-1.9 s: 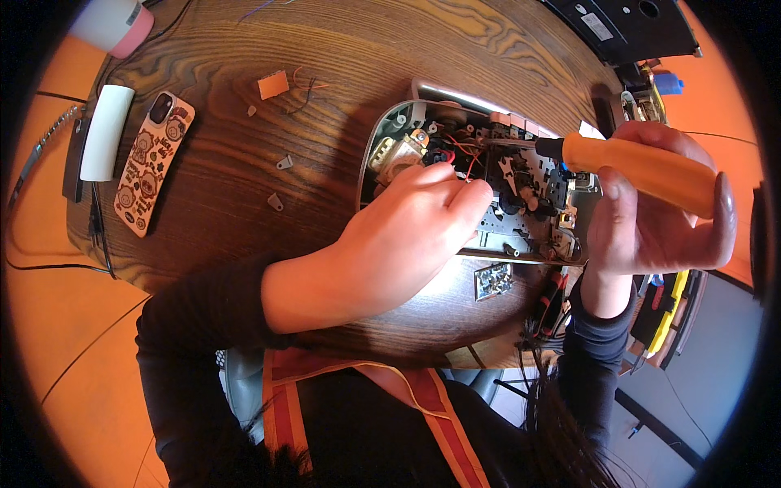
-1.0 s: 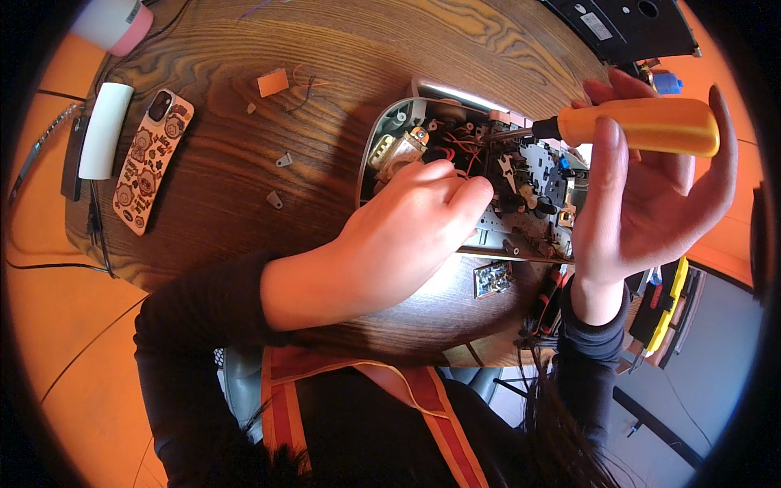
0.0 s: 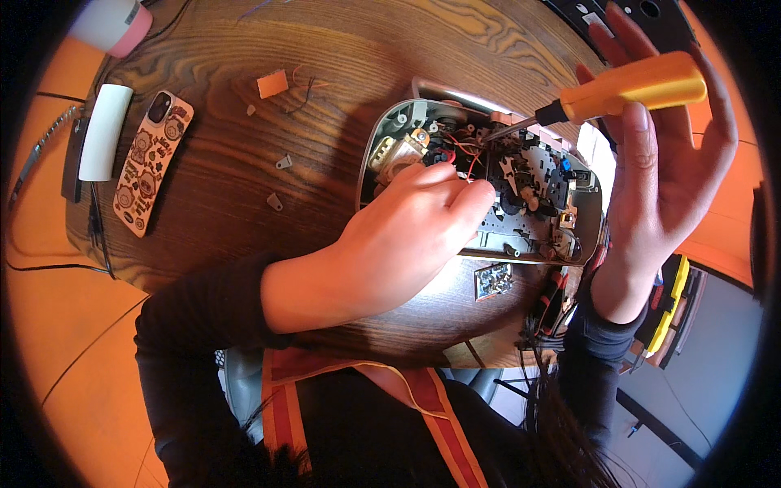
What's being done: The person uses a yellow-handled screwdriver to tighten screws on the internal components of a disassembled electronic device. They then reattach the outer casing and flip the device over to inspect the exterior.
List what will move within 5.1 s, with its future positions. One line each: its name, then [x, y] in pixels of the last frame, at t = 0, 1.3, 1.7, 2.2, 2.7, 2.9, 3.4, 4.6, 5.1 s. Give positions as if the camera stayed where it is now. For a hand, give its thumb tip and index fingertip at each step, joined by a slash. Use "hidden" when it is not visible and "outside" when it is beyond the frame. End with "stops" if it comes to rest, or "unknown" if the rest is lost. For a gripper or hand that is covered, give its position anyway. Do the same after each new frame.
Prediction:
yellow-handled screwdriver: [600, 98] [598, 103] [601, 108] [600, 106] [607, 117] [605, 116] [601, 108] [597, 124] [602, 116]
right hand: [645, 99]/[698, 57] [602, 118]/[706, 68] [603, 108]/[707, 72] [587, 111]/[704, 69] [611, 111]/[714, 77] [598, 114]/[696, 61] [588, 114]/[703, 56] unknown

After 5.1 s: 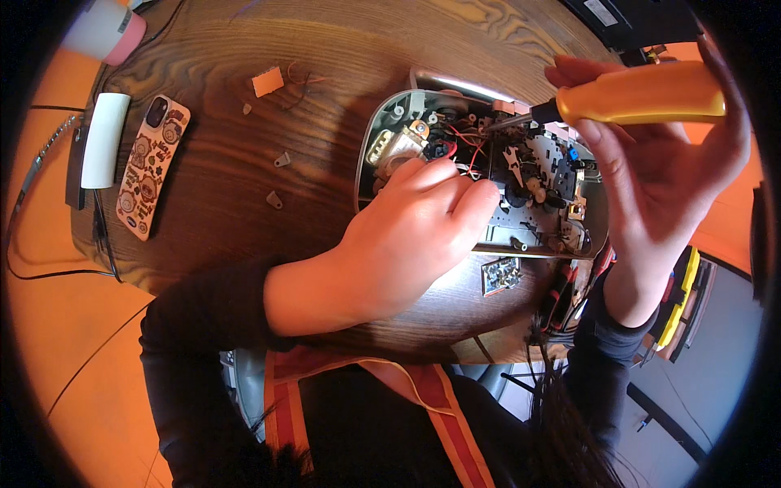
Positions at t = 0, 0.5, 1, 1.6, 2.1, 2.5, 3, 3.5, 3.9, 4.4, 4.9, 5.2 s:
yellow-handled screwdriver: [607, 99] [610, 111] [615, 131] [609, 113] [608, 134] [683, 232] [646, 303] [619, 325] [549, 341] [531, 345] stops
left hand: [470, 233]/[482, 209] [472, 233]/[484, 208] [471, 234]/[479, 214] [471, 235]/[484, 208] [462, 222]/[468, 210] [463, 220]/[483, 182] [453, 212]/[483, 169] [441, 214]/[494, 176] [464, 284]/[495, 277] [469, 280]/[496, 275] [473, 293]/[500, 273] [473, 287]/[498, 265]

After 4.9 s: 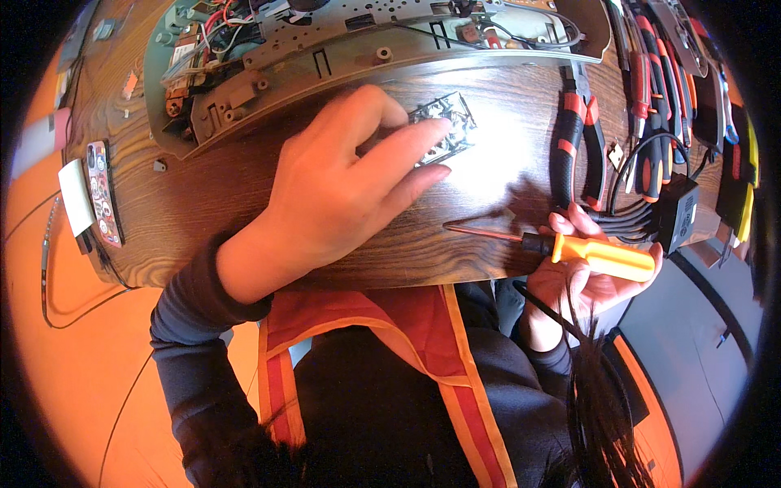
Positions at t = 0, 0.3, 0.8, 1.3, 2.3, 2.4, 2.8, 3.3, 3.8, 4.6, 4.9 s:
left hand: [427, 178]/[447, 134] [423, 170]/[437, 124] [414, 143]/[424, 113] [406, 139]/[423, 115] [397, 155]/[411, 134] [393, 151]/[404, 132] [392, 145]/[403, 127] [398, 159]/[430, 132] [411, 186]/[435, 162] [417, 190]/[453, 148] [427, 176]/[451, 139]
right hand: [602, 275]/[662, 244] [586, 266]/[660, 249] [595, 273]/[655, 240] [595, 267]/[652, 234] [579, 268]/[656, 246] [579, 268]/[655, 244] [591, 271]/[650, 234] [586, 284]/[659, 247] [585, 278]/[663, 257] [594, 276]/[664, 256] [589, 271]/[662, 251]

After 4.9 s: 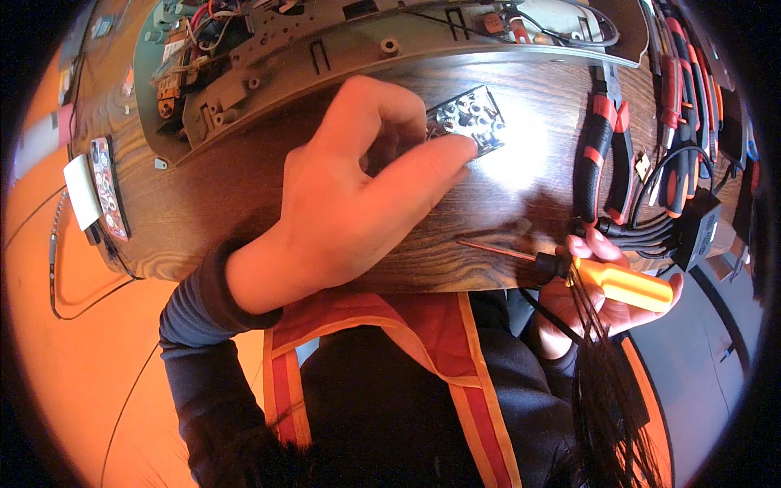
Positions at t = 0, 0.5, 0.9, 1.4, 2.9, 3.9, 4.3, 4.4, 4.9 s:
yellow-handled screwdriver: [577, 270] [571, 272] [565, 275] [569, 272] [678, 341] [671, 216] hidden hidden hidden
small silver screw: hidden hidden hidden hidden [536, 234] [530, 147] [581, 23] [564, 8] outside
left hand: [441, 177]/[469, 140] [468, 160]/[483, 136] [458, 156]/[467, 141] [499, 186]/[504, 170] [512, 235]/[522, 173] [479, 162]/[492, 97] [481, 230]/[494, 179] [482, 237]/[491, 182] [493, 273]/[523, 215]
right hand: [605, 290]/[680, 272] [614, 279]/[666, 250] [597, 287]/[665, 256] [578, 293]/[662, 265] unknown

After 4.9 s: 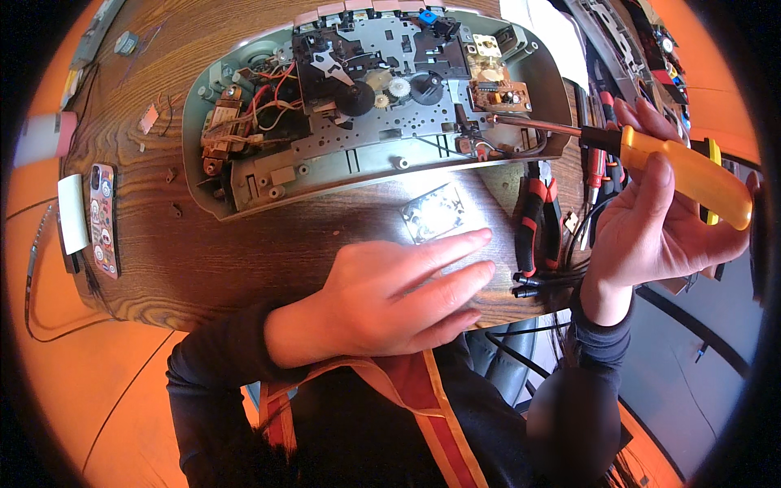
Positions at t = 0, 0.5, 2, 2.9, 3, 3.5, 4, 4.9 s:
yellow-handled screwdriver: [628, 146] [631, 114] [619, 82] [620, 93] [622, 103] [615, 88] [617, 92] [617, 101]
left hand: [461, 312]/[479, 268] [470, 313]/[494, 287] [468, 310]/[495, 287] unknown

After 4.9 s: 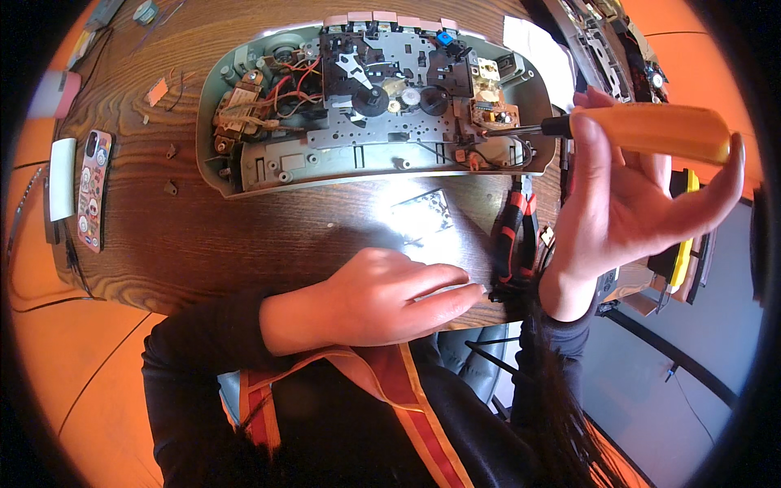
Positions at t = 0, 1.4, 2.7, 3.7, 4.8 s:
yellow-handled screwdriver: [598, 127] [592, 120] [688, 216] [639, 160] [634, 168]
left hand: [446, 305]/[475, 289] [447, 299]/[471, 287] [439, 296]/[464, 280] [287, 195]/[267, 128] [244, 150]/[243, 131]

